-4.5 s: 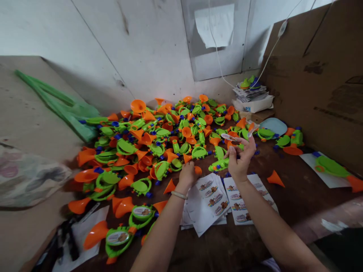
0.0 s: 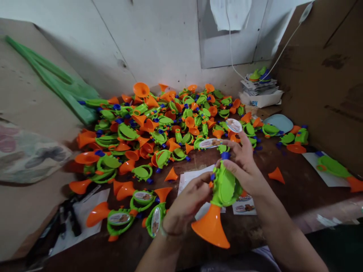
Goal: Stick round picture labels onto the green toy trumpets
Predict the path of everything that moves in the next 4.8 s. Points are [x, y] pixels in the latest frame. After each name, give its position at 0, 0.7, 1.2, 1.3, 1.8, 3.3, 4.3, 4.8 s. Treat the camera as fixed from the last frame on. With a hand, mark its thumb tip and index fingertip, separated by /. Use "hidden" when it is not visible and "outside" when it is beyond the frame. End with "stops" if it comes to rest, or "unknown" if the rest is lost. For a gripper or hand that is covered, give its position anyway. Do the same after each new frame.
green toy trumpet: [225, 187] [204, 177] [206, 179] [206, 179] [209, 178] [227, 160] [208, 178] [207, 178]
orange trumpet bell: [212, 226] [178, 196] [179, 203] [180, 202] [183, 202] [204, 158] [226, 156] [225, 152]
oval picture label: [210, 143] [224, 166] [212, 182] [212, 182] [214, 182] [225, 164] hidden hidden
oval picture label: [234, 125] [254, 136] [244, 142] [244, 142] [248, 144] [270, 134] [209, 179] [209, 180]
left hand: [214, 185]/[222, 175] [205, 184]/[192, 165] [213, 195]/[199, 166] [213, 194]/[199, 167] [212, 191]/[201, 166] [214, 183]/[209, 169] [209, 190]/[198, 176] [203, 185]/[194, 178]
right hand: [224, 160]/[241, 129] [234, 162]/[261, 141] [223, 176]/[254, 151] [223, 176]/[255, 151] [224, 176]/[257, 153] [230, 163]/[259, 146] [219, 173]/[225, 175] [218, 175]/[222, 177]

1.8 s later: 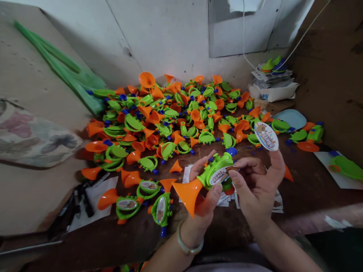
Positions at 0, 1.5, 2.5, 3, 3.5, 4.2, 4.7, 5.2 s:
green toy trumpet: [216, 172] [237, 155] [216, 172] [214, 172] [212, 173] [146, 190] stops
orange trumpet bell: [188, 194] [211, 151] [236, 150] [234, 146] [229, 145] [144, 174] stops
white sticker sheet: [219, 196] [219, 196] [219, 196] [219, 196] [219, 196] [219, 196] [210, 189] [210, 194]
oval picture label: [220, 176] [232, 159] hidden hidden hidden hidden hidden hidden
oval picture label: [266, 136] [292, 127] [218, 173] [217, 174] [215, 175] [146, 190] stops
left hand: [217, 185]/[206, 160] [219, 177]/[214, 163] [214, 184]/[203, 170] [208, 179]/[199, 171] [209, 184]/[202, 177] [162, 202]/[164, 193] [209, 170]/[213, 160] [217, 179]/[218, 169]
right hand: [230, 171]/[269, 148] [238, 158]/[272, 141] [226, 167]/[231, 170] [223, 169]/[228, 172] [220, 167]/[238, 152] [216, 187]/[218, 165] [225, 179]/[222, 167] [224, 182]/[217, 181]

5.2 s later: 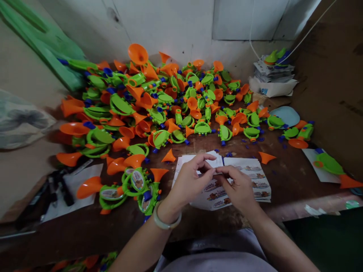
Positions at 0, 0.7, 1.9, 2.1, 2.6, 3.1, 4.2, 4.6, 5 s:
green toy trumpet: [225, 133] [225, 133] [225, 133] [223, 130] [212, 163] [212, 165] [212, 167] [209, 168] [214, 161]
white sticker sheet: [210, 185] [203, 193] [205, 179] [211, 188] stops
oval picture label: [218, 173] [206, 187] hidden hidden [224, 132] [214, 171] [215, 173] [212, 174] [213, 165]
oval picture label: hidden hidden [234, 114] [221, 119] [253, 121] [248, 129] [257, 125] [251, 125] [244, 127]
left hand: [214, 170]/[215, 160] [206, 162]/[204, 153] [211, 156]/[216, 155] [211, 161]/[214, 159] [202, 161]/[202, 149] [208, 181]/[198, 164] [210, 179]/[201, 173] [207, 179]/[198, 173] [203, 169]/[199, 160]
right hand: [219, 173]/[213, 172] [220, 199]/[214, 199] [217, 141]/[227, 121] [221, 136]/[221, 120] [228, 151]/[255, 122] [223, 166]/[251, 140] [227, 162]/[233, 156] [222, 163]/[228, 158] [226, 157]/[250, 135]

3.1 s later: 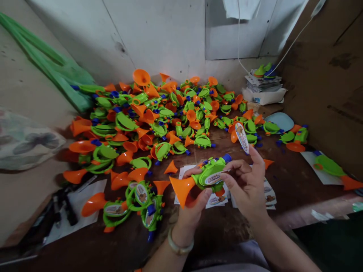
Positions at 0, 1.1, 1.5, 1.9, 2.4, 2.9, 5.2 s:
green toy trumpet: [212, 174] [215, 175] [212, 176] [215, 171] [199, 181] [201, 181] hidden
oval picture label: [242, 138] [248, 135] [244, 134] [238, 136] [206, 168] [208, 185] hidden
left hand: [209, 189]/[199, 173] [211, 188]/[203, 182] [208, 188]/[199, 182] [204, 178]/[200, 170] [204, 185]/[190, 163] [207, 197]/[196, 173] unknown
right hand: [222, 173]/[246, 148] [226, 170]/[230, 164] [221, 171]/[225, 166] [224, 165]/[245, 143] [220, 188]/[220, 177] [213, 176]/[218, 177] outside

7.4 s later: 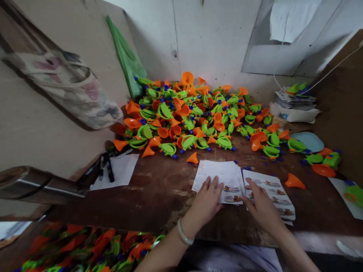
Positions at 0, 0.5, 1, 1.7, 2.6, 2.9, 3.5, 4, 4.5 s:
white sticker sheet: [222, 181] [222, 181] [223, 189] [234, 174] [243, 179] [252, 167] [265, 165] [235, 174] [231, 171]
oval picture label: [231, 189] [231, 190] [230, 192] hidden [235, 199] [251, 159] [238, 192] [224, 226] hidden
oval picture label: [233, 199] [234, 199] [236, 200] hidden [240, 208] [242, 191] [247, 189] hidden hidden
left hand: [221, 205]/[223, 185] [224, 208]/[224, 187] [219, 167]/[216, 170] [221, 174]/[218, 182] [216, 165]/[212, 172] [215, 161]/[210, 167] [217, 164]/[212, 172] [222, 161]/[219, 163] [188, 148]/[190, 144]
right hand: [244, 194]/[245, 181] [235, 184]/[234, 177] [239, 190]/[231, 183] [246, 190]/[233, 192] [251, 198]/[249, 206] [249, 194]/[258, 174] [252, 192]/[258, 177] [243, 232]/[231, 231] [245, 212]/[252, 195]

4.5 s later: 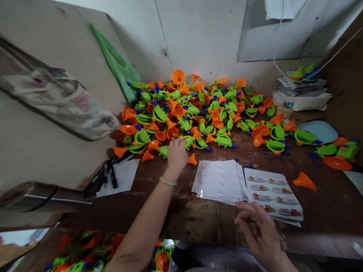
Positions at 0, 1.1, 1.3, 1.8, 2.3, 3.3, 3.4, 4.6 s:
green toy trumpet: [166, 152] [238, 183] [230, 186] [218, 181] [223, 183] [221, 182] [221, 183] [227, 185]
oval picture label: hidden [257, 153] [240, 157] [235, 183] [226, 189] [223, 189] [223, 189] hidden
oval picture label: hidden [278, 153] [256, 156] [271, 150] [259, 152] [259, 148] [258, 147] [229, 190]
left hand: [186, 150]/[188, 145] [193, 177]/[196, 170] [221, 211]/[209, 168] [214, 195]/[208, 172] [223, 200]/[216, 184] [219, 194]/[213, 186] [218, 193]/[213, 186] [222, 198]/[218, 175]
right hand: [243, 217]/[248, 201] [251, 170]/[283, 156] [241, 171]/[257, 157] [250, 178]/[280, 157] [238, 182]/[265, 160] [235, 179]/[265, 158] [235, 177]/[266, 157] [236, 180]/[238, 181]

